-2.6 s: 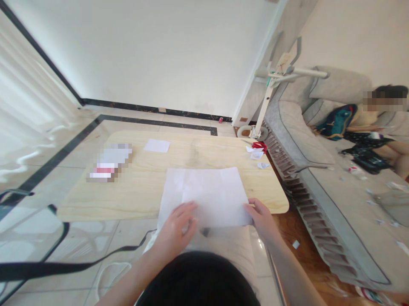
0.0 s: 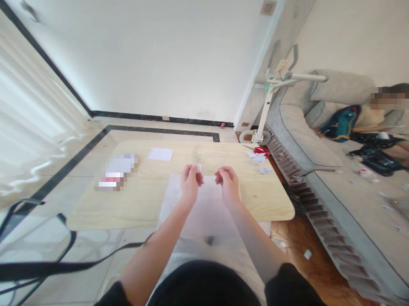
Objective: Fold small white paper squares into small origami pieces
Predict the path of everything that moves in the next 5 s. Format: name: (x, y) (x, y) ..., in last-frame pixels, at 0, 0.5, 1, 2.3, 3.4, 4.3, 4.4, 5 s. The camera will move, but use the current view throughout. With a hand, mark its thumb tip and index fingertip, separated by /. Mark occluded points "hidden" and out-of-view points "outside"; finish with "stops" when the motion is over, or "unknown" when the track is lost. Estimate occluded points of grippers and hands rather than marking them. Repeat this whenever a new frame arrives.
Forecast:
small folded white origami piece: (198, 168) (188, 164) (194, 151) (200, 153) (202, 154) (199, 153) stops
left hand: (195, 168)/(197, 176) (187, 160)/(188, 167) (194, 148)/(193, 154) (201, 155)/(200, 161) (204, 156)/(202, 164) (201, 155)/(200, 162) stops
right hand: (220, 171)/(220, 173) (212, 166)/(212, 168) (207, 147)/(206, 154) (202, 154)/(204, 160) (204, 154)/(206, 160) (204, 150)/(205, 158) (207, 150)/(208, 158) (216, 231)/(206, 215)

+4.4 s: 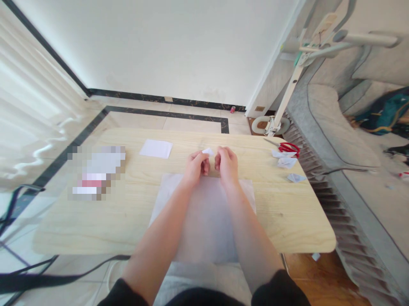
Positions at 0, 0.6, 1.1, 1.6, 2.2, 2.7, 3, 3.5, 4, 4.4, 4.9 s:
small folded white origami piece: (208, 152) (207, 151) (180, 201) hidden (104, 259) (96, 241) (151, 178) (162, 186) (192, 143) (201, 150) (179, 136)
large white paper sheet with writing on one side: (206, 216) (204, 214) (217, 220) (228, 180) (237, 212) (221, 220) (205, 230) (205, 225) (207, 221) stops
left hand: (208, 154)/(206, 164) (207, 154)/(205, 163) (190, 206)/(175, 241) unknown
right hand: (219, 148)/(220, 159) (226, 258)/(214, 237) (243, 248)/(229, 237) (274, 196)/(267, 191) (267, 199)/(260, 196) (241, 189)/(238, 188) (235, 181)/(233, 170) (226, 217)/(221, 205) (229, 150)/(226, 155) (214, 148)/(214, 159) (211, 151)/(210, 162)

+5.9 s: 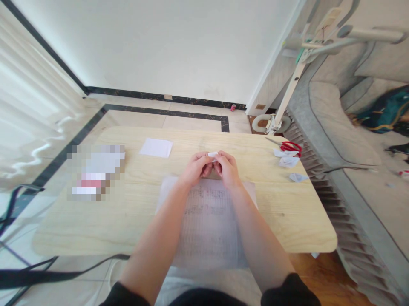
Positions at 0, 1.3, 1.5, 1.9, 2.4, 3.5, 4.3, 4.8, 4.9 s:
left hand: (214, 158)/(208, 168) (213, 154)/(210, 160) (215, 154)/(212, 159) (218, 155)/(216, 159) (217, 153)/(213, 158) (214, 152)/(212, 158) (213, 152)/(212, 154) stops
right hand: (215, 155)/(218, 167) (217, 154)/(218, 161) (217, 152)/(218, 158) (220, 151)/(221, 155) (218, 151)/(220, 156) (217, 152)/(219, 160) (214, 156)/(218, 150) (216, 154)/(217, 157) (215, 154)/(217, 157)

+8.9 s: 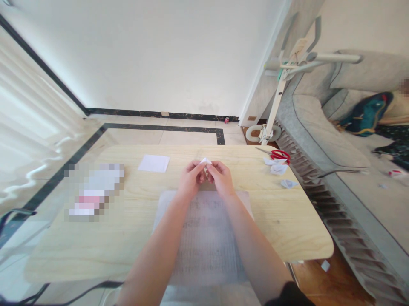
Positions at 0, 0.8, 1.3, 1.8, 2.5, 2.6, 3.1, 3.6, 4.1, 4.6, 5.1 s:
right hand: (207, 165)/(209, 169) (209, 164)/(209, 166) (209, 165)/(210, 166) (209, 165)/(209, 166) (209, 164)/(209, 165) (209, 164)/(209, 165) (209, 163)/(209, 164) (209, 162)/(210, 164) (210, 162)/(210, 164) (212, 162)/(213, 163) (213, 161)/(214, 163)

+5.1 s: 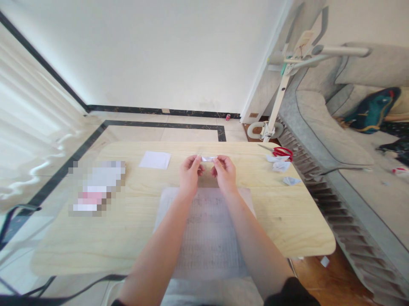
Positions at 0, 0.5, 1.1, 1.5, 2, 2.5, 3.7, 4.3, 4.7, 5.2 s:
left hand: (202, 156)/(202, 161) (211, 161)/(212, 161) (209, 160)/(211, 160) (208, 159)/(211, 162) (208, 159)/(210, 162) (209, 161)/(210, 168) (209, 160)/(209, 168) (208, 161)/(208, 167) (204, 163)/(204, 166) (206, 161)/(207, 169)
right hand: (215, 158)/(216, 159) (218, 157)/(220, 159) (216, 158)/(214, 156) (214, 159)/(212, 157) (215, 158)/(212, 158) (215, 159)/(212, 158) (213, 159)/(211, 161) (211, 161)/(210, 165) (206, 164)/(206, 166) (214, 160)/(214, 166)

